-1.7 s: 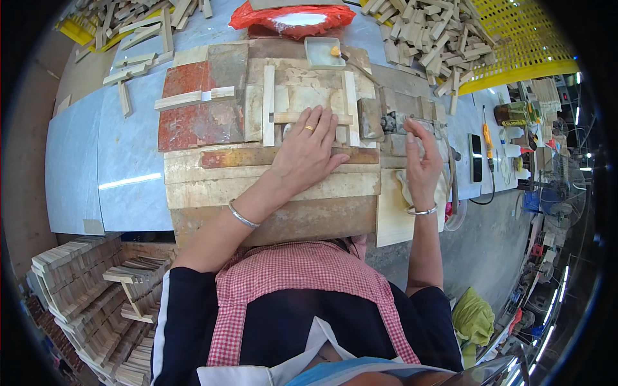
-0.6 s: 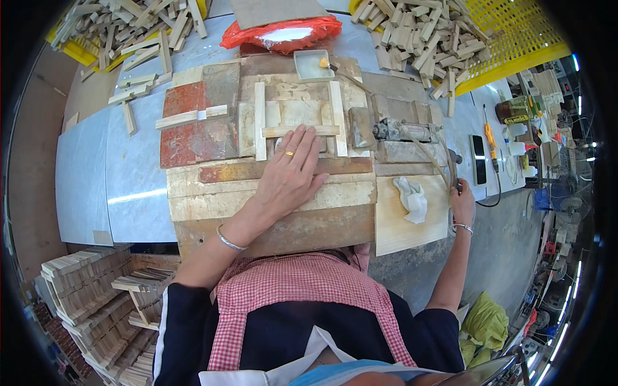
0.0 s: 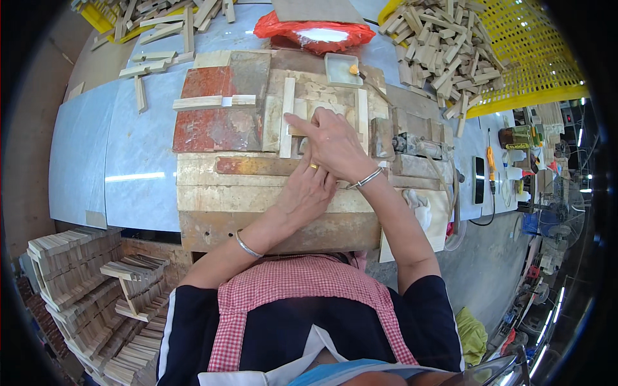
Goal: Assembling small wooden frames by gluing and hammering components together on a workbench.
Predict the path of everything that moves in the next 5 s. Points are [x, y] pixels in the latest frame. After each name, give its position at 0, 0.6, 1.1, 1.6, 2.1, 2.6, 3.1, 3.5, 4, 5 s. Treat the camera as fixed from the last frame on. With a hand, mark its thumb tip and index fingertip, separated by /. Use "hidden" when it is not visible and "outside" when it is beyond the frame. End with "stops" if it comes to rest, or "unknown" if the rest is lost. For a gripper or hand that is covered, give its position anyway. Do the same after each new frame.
white wiping rag: [419, 208] [419, 208] [419, 208] [419, 208] [419, 208] [419, 208] [419, 208] [419, 208] [413, 208] [280, 129]
left hand: [334, 186]/[333, 161] [321, 187]/[328, 161] [323, 158]/[323, 131] [323, 158]/[323, 131] [319, 152]/[325, 129] [324, 157]/[324, 133] [337, 178]/[323, 137] unknown
right hand: [311, 139]/[289, 116] [339, 141]/[325, 129] [351, 156]/[335, 138] [352, 160]/[337, 139] [357, 146]/[348, 129] [345, 139]/[346, 135] [441, 182]/[449, 169] [450, 217]/[456, 211] [407, 211]/[413, 198] [291, 131]/[292, 121]

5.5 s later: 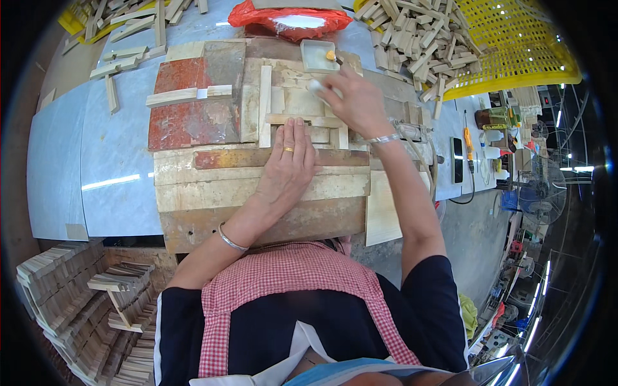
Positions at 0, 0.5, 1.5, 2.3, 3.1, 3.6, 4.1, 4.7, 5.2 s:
white wiping rag: [319, 89] [386, 168] [393, 197] [319, 100] [404, 192] [408, 196] stops
claw hammer: [436, 179] [436, 179] [436, 179] [436, 179] [436, 179] [436, 179] [442, 175] [394, 143] [366, 131]
left hand: [317, 167]/[304, 132] [310, 124]/[304, 113] [310, 118]/[313, 108] [326, 167]/[311, 125] [320, 166]/[311, 122] [322, 163]/[313, 119] stops
right hand: [316, 95]/[324, 91] [377, 170]/[380, 164] [380, 196]/[383, 191] [319, 104]/[322, 98] [408, 184]/[412, 176] [430, 182]/[433, 174] [439, 178]/[444, 176] [379, 160]/[387, 136] [361, 150]/[364, 124]

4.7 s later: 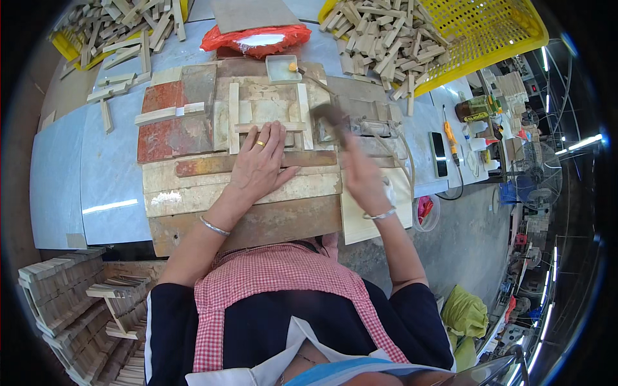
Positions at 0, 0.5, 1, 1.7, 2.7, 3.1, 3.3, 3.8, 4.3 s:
H-shaped wooden frame: [270, 126] [270, 126] [270, 126] [265, 93] [108, 315] [107, 309] stops
white wiping rag: [388, 194] [388, 194] [388, 194] [388, 194] [368, 178] [335, 163] [313, 144] [340, 99] [258, 124]
claw hammer: [339, 130] [312, 123] [288, 123] [421, 163] stops
left hand: [295, 166]/[280, 126] [295, 166]/[280, 128] [294, 169]/[280, 136] [261, 98]/[257, 94] [116, 301]/[110, 302] [111, 309]/[102, 307] [104, 309]/[96, 306] [96, 287]/[84, 279] [100, 275]/[89, 264]
right hand: [345, 156]/[350, 133] [323, 148]/[324, 124] [304, 147]/[302, 121] [418, 173]/[424, 164] [374, 178]/[374, 163] [343, 157]/[343, 146] [319, 148]/[317, 136] [309, 119]/[309, 115] [267, 127]/[271, 122]

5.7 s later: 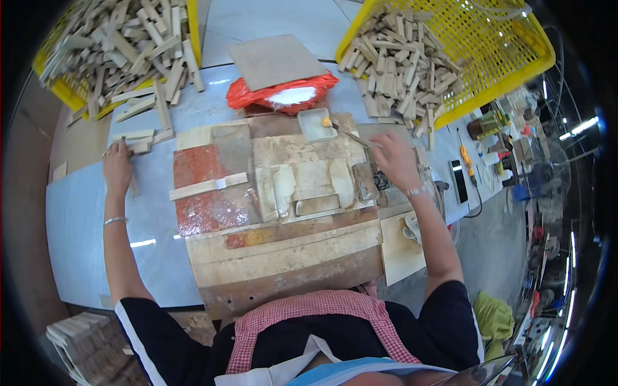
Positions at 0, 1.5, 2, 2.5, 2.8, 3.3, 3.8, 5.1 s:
glue brush with wooden handle: [352, 136] [336, 88] [303, 84] [310, 76] [315, 81] [330, 178] [314, 216] [355, 169]
notched wooden strip: [129, 150] [247, 203] [248, 207] [247, 208] [249, 203] [276, 194] [276, 210] [285, 217]
left hand: [124, 153]/[123, 142] [245, 210]/[248, 195] [245, 216]/[246, 200] [245, 219]/[244, 202] [248, 215]/[246, 198] [277, 210]/[271, 188] [279, 215]/[273, 194] [286, 228]/[282, 205]
right hand: [374, 149]/[374, 141] [325, 94]/[322, 96] [295, 81]/[298, 89] [303, 67]/[301, 78] [315, 70]/[308, 81] [337, 176]/[328, 169] [313, 222]/[311, 215] [373, 166]/[355, 163]

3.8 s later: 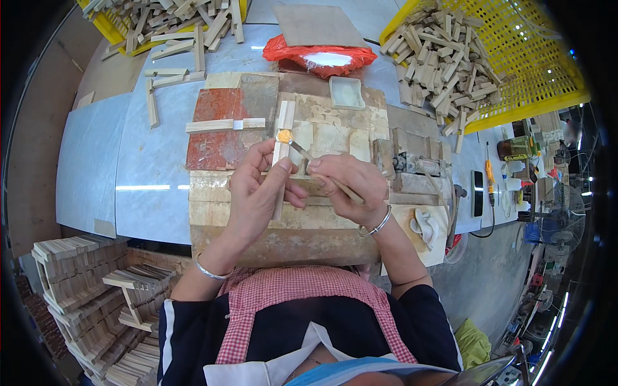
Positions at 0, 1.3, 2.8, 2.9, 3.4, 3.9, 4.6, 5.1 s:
glue brush with wooden handle: [320, 169] [371, 129] [369, 101] stops
notched wooden strip: [282, 152] [290, 164] [243, 132] [247, 130] [299, 115] [292, 146] [294, 147] [295, 141]
wooden crossbar piece: [459, 142] [459, 142] [459, 127] [459, 126] [464, 121] [340, 143] [321, 153] [325, 152]
left hand: [284, 160]/[285, 142] [289, 176]/[291, 156] [217, 140]/[215, 124] [217, 125]/[212, 105] [302, 91]/[291, 78] [302, 112]/[296, 102] [304, 113]/[300, 109] [348, 176]/[349, 151]
right hand: [317, 175]/[317, 165] [389, 129]/[373, 123] [456, 135]/[459, 135] [456, 135]/[461, 136] [462, 131]/[464, 130] [355, 153]/[355, 144] [332, 154]/[327, 151] [353, 141]/[349, 136]

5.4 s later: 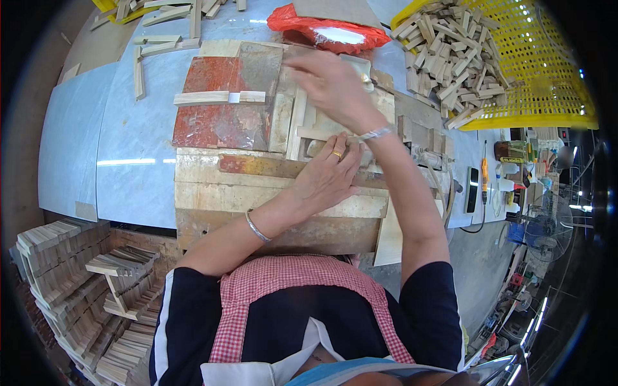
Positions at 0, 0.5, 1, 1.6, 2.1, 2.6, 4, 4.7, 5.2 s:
white wiping rag: hidden hidden hidden hidden hidden [418, 216] [337, 98] [405, 191] [373, 155]
notched wooden strip: [220, 97] [227, 75] [381, 129] [376, 135] [373, 134] [372, 133] [372, 133] [372, 133] [224, 60]
notched wooden strip: [296, 120] [296, 120] [296, 120] [296, 120] [296, 120] [296, 120] [296, 120] [296, 120] [290, 107]
wooden crossbar piece: [326, 136] [322, 135] [333, 138] [333, 138] [335, 138] [333, 137] [333, 137] [337, 133] [252, 89]
left hand: [357, 188]/[357, 151] [365, 185]/[368, 153] [355, 186]/[367, 143] [356, 187]/[374, 155] [355, 186]/[373, 154] [350, 187]/[363, 147] [347, 187]/[350, 149] [344, 136]/[346, 127] [229, 83]/[239, 74]
right hand: [294, 78]/[291, 64] [230, 86]/[239, 66] [370, 105]/[380, 84] [368, 105]/[373, 100] [383, 114]/[385, 107] [410, 217]/[420, 206] [335, 109]/[329, 101] [397, 196]/[398, 185] [373, 155]/[365, 145]

